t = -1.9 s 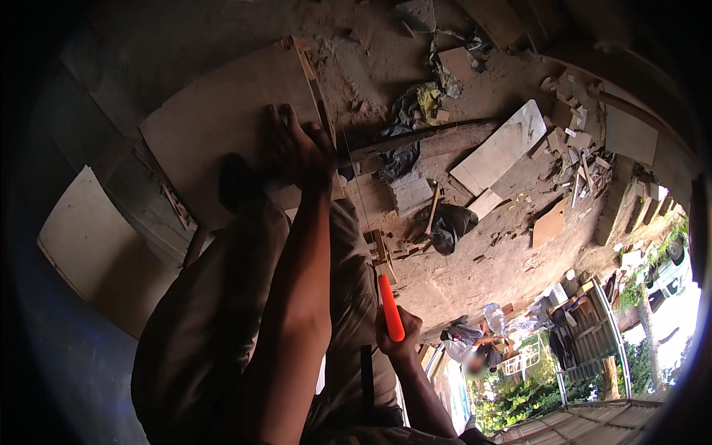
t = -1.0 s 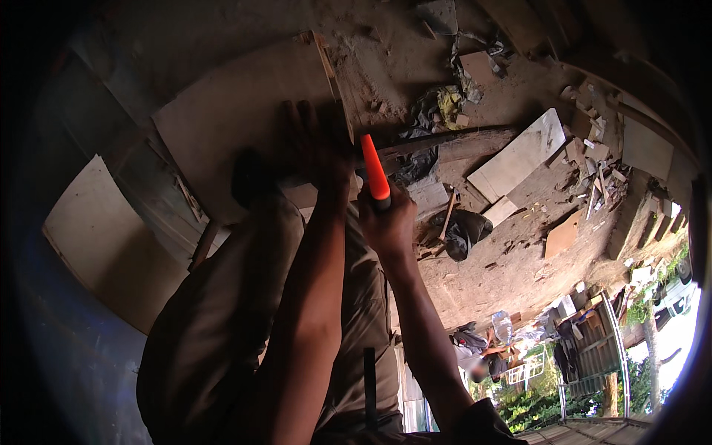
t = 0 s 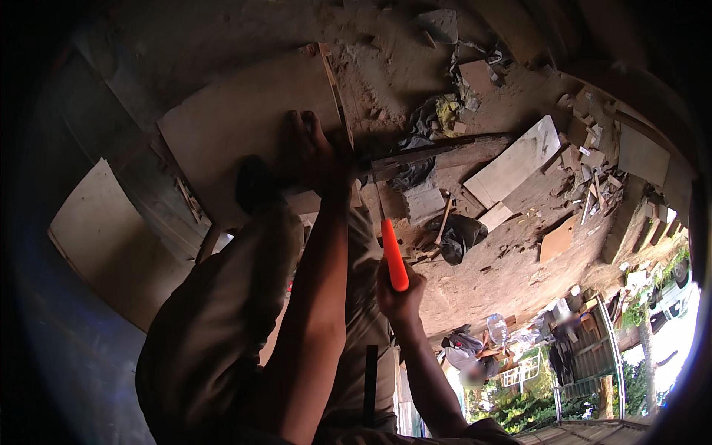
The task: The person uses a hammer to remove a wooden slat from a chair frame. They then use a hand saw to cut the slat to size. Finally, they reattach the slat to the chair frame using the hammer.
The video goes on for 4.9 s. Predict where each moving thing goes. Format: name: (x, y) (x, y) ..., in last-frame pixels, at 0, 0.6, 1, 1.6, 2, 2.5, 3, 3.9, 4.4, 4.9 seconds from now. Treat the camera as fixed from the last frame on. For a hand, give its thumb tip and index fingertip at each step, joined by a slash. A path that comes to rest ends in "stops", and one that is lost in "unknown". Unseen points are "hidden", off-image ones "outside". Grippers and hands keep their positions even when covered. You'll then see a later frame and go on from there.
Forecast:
hand saw with orange handle: (385, 219) (382, 160) (387, 203) (376, 291) (383, 245) (384, 223) (378, 189) (390, 188) (394, 225) (367, 134)
left hand: (338, 135)/(311, 113) (331, 137)/(308, 116) (330, 129)/(304, 108) (331, 133)/(308, 111) (334, 134)/(313, 112) (339, 132)/(315, 108) (348, 132)/(325, 109) (348, 129)/(321, 110) (344, 131)/(316, 112) (349, 130)/(317, 114)
right hand: (383, 267)/(386, 273) (375, 236)/(379, 230) (372, 285)/(382, 273) (367, 358)/(372, 343) (370, 298)/(374, 291) (379, 280)/(383, 285) (385, 247)/(392, 260) (387, 250)/(394, 266) (394, 288)/(399, 300) (358, 171)/(365, 183)

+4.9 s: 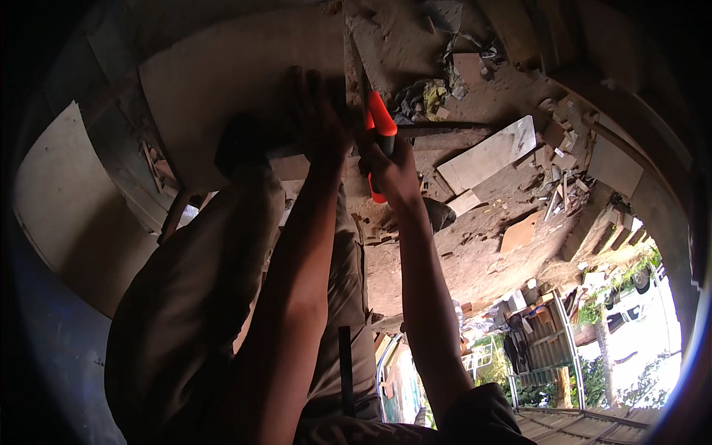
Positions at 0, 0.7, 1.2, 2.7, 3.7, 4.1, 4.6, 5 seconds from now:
hand saw with orange handle: (373, 100) (384, 181) (394, 252) (362, 87) (389, 231) (381, 124) (391, 130) (377, 126)
wooden slat: (354, 135) (358, 134) (358, 137) (408, 130) (354, 137) (362, 133) (374, 132) (362, 133)
left hand: (349, 95)/(318, 74) (342, 95)/(317, 74) (338, 96)/(313, 73) (351, 101)/(325, 76) (335, 104)/(313, 80) (340, 98)/(319, 74) (339, 94)/(315, 73) (342, 98)/(324, 71)
right hand: (359, 136)/(362, 151) (381, 241)/(384, 256) (387, 312)/(390, 317) (347, 108)/(355, 125) (383, 289)/(391, 296) (368, 188)/(374, 193) (374, 187)/(378, 201) (358, 180)/(365, 185)

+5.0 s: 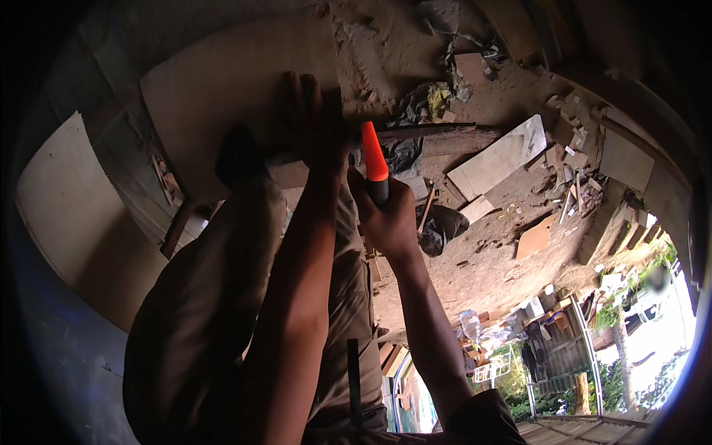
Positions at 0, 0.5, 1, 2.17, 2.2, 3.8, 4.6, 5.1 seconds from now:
hand saw with orange handle: (368, 128) (383, 204) (394, 225) (372, 115) (374, 131) (399, 281) (405, 278) (382, 227)
right hand: (352, 185)/(361, 190) (377, 271)/(385, 283) (393, 296)/(400, 307) (363, 172)/(372, 188) (365, 202)/(376, 217) (389, 341)/(391, 341) (394, 365)/(404, 371) (371, 297)/(379, 305)

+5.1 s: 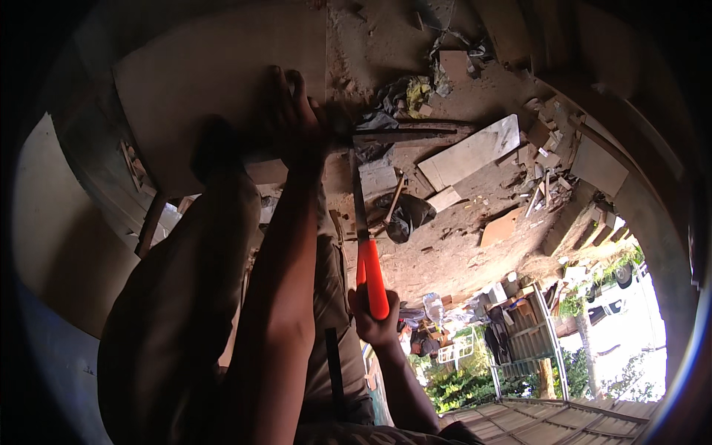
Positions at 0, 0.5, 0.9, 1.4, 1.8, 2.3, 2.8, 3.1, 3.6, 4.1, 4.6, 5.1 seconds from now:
hand saw with orange handle: (363, 228) (362, 94) (379, 280) (370, 266) (375, 98) (365, 175) (368, 269) (362, 97) (361, 135) (368, 236) (359, 103) (370, 205)
wooden slat: (345, 137) (344, 138) (338, 140) (343, 144) (352, 139) (340, 141) (345, 143) (346, 140) (340, 141) (341, 140) (384, 136) (337, 140)
left hand: (319, 101)/(301, 71) (328, 98)/(307, 70) (316, 100)/(297, 73) (321, 100)/(306, 72) (335, 96)/(316, 70) (322, 103)/(305, 74) (325, 100)/(310, 71) (332, 99)/(313, 68) (329, 101)/(306, 75) (322, 101)/(300, 73) (337, 98)/(304, 71) (323, 103)/(305, 72)
right hand: (349, 296)/(356, 303) (342, 140)/(351, 160) (369, 349)/(376, 356) (357, 328)/(365, 333) (354, 150)/(361, 162) (358, 240)/(366, 253) (355, 337)/(362, 334) (350, 150)/(362, 170) (365, 201)/(373, 219) (357, 292)/(360, 298) (344, 138)/(356, 138) (370, 261)/(374, 260)

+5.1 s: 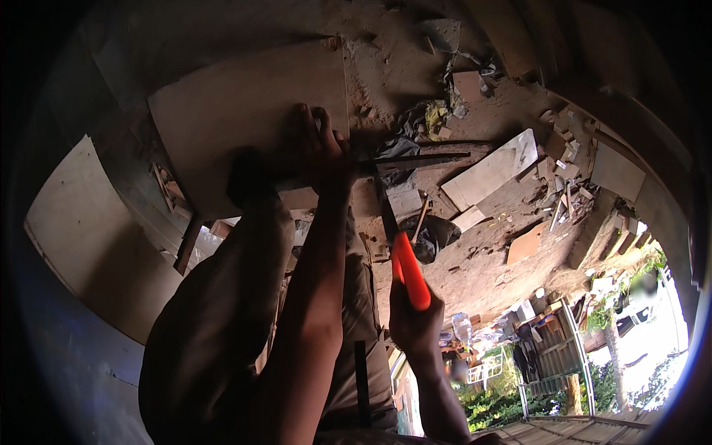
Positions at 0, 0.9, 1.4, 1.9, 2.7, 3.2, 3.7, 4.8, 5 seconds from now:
hand saw with orange handle: (393, 226) (384, 143) (392, 201) (402, 294) (398, 213) (380, 145) (388, 241) (406, 141) (381, 152)
wooden slat: (363, 168) (372, 170) (371, 168) (367, 162) (373, 169) (370, 170) (365, 171) (330, 171) (311, 179)
right hand: (393, 276)/(397, 276) (385, 185)/(388, 198) (408, 262)/(404, 273) (412, 367)/(411, 361) (413, 263)/(414, 269) (375, 184)/(381, 195) (395, 299)/(403, 306) (389, 168)/(389, 172) (375, 178)/(370, 174)

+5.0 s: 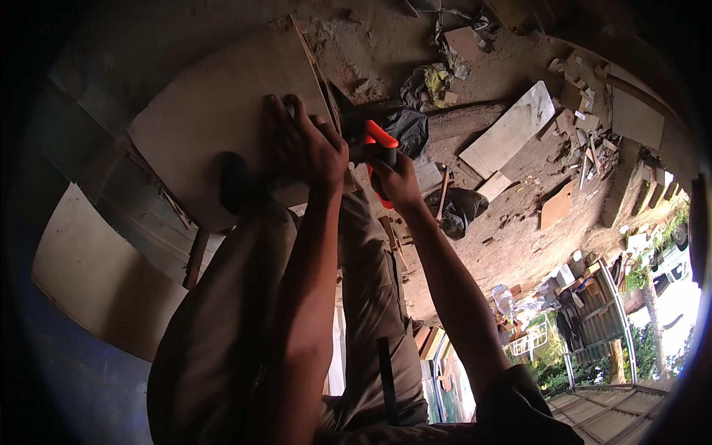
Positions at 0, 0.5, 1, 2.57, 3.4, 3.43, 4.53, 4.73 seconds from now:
hand saw with orange handle: (370, 129) (409, 129) (416, 122) (418, 230) (438, 142) stops
wooden slat: (295, 176) (289, 174) (292, 174) (327, 235) (312, 256) (314, 254) (317, 259) (322, 268)
left hand: (319, 119)/(295, 96) (318, 109)/(292, 91) (320, 110)/(296, 92) (300, 229)/(304, 207) (317, 257)/(308, 238) (316, 259)/(307, 240) (274, 286)/(264, 251) (290, 305)/(279, 265)
right hand: (370, 158)/(365, 155) (382, 158)/(386, 152) (394, 154)/(398, 151) (397, 244)/(400, 246) (371, 154)/(372, 147) (365, 155)/(364, 146) (370, 260)/(363, 234) (378, 254)/(372, 234)

